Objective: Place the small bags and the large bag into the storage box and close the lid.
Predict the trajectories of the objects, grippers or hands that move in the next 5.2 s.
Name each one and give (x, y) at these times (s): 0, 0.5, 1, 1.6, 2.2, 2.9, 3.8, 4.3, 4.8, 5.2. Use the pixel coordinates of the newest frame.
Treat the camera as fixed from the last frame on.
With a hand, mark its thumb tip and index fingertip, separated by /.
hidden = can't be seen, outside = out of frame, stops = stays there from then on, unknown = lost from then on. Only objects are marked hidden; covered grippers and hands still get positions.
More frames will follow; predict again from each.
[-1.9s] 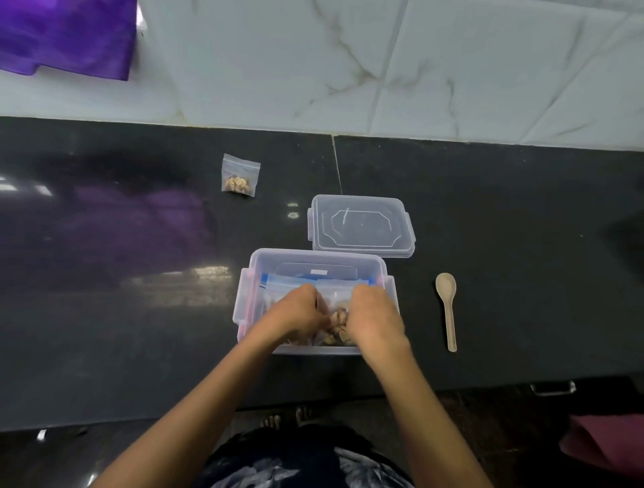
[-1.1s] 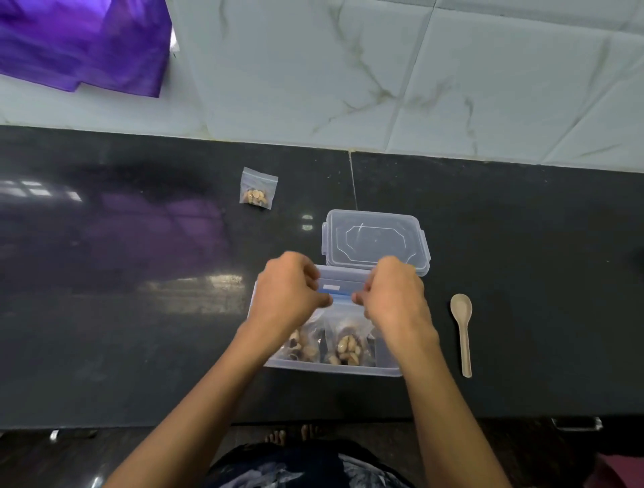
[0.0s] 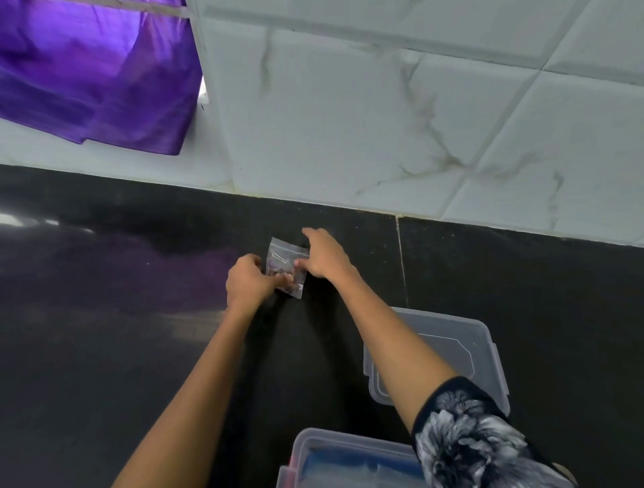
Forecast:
small zip bag of nuts: (287, 268) (285, 271) (397, 445) outside outside outside outside hidden hidden hidden
clear plastic lid: (441, 360) (441, 360) (441, 360) (441, 360) (441, 360) (437, 367) (439, 376) outside outside outside
left hand: (291, 278)/(270, 275) (291, 281)/(280, 278) (384, 485)/(368, 402) outside/(364, 457) outside/(374, 475) (389, 346)/(372, 341) (350, 340)/(339, 324) outside/(270, 481) outside outside
right hand: (295, 261)/(304, 229) (297, 261)/(298, 261) (406, 437)/(389, 414) outside/(427, 453) outside/(393, 470) (485, 357)/(506, 333) (537, 392)/(544, 350) outside outside outside

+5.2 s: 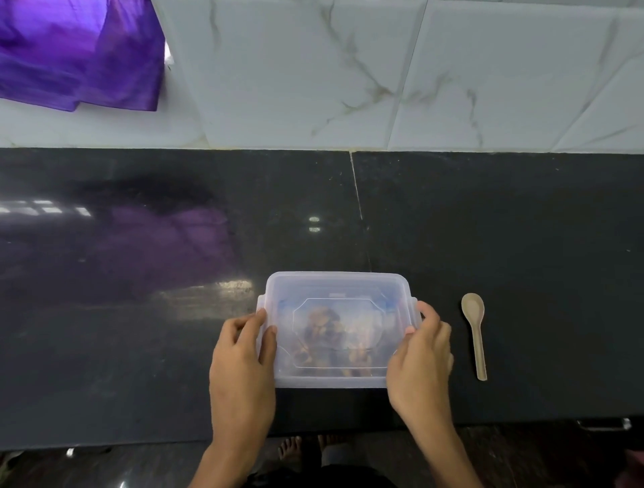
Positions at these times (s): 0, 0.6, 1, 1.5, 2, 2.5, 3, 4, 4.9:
clear plastic lid: (338, 328) (337, 326) (338, 325) (340, 325) (340, 326) (339, 327) (342, 327) (313, 254) (298, 198)
clear storage box with red latches: (338, 334) (338, 334) (338, 332) (340, 332) (340, 332) (339, 333) (342, 333) (314, 260) (299, 206)
left hand: (269, 323)/(261, 305) (259, 319)/(264, 325) (261, 318)/(246, 306) (275, 320)/(254, 299) (301, 313)/(291, 290) (302, 312)/(290, 290) (263, 307)/(251, 282) (242, 292)/(250, 288) (302, 239)/(303, 240)
right hand: (408, 330)/(416, 301) (365, 321)/(384, 288) (344, 335)/(362, 304) (346, 334)/(361, 301) (404, 316)/(401, 316) (413, 315)/(410, 306) (437, 309)/(409, 323) (380, 210)/(364, 207) (303, 145)/(297, 152)

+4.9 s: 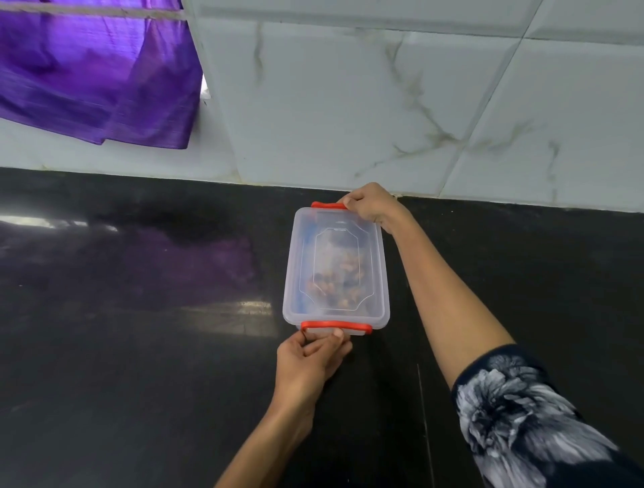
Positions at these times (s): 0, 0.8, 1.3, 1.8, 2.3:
beige spoon: hidden (575, 485) outside (468, 359) (395, 297)
left hand: (341, 331)/(341, 328) (386, 418)/(368, 367) (405, 443)/(379, 376) (358, 404)/(339, 351) (331, 359)/(315, 314)
right hand: (347, 198)/(339, 203) (542, 453)/(551, 435) outside (458, 357)/(452, 368) (389, 300)/(391, 296)

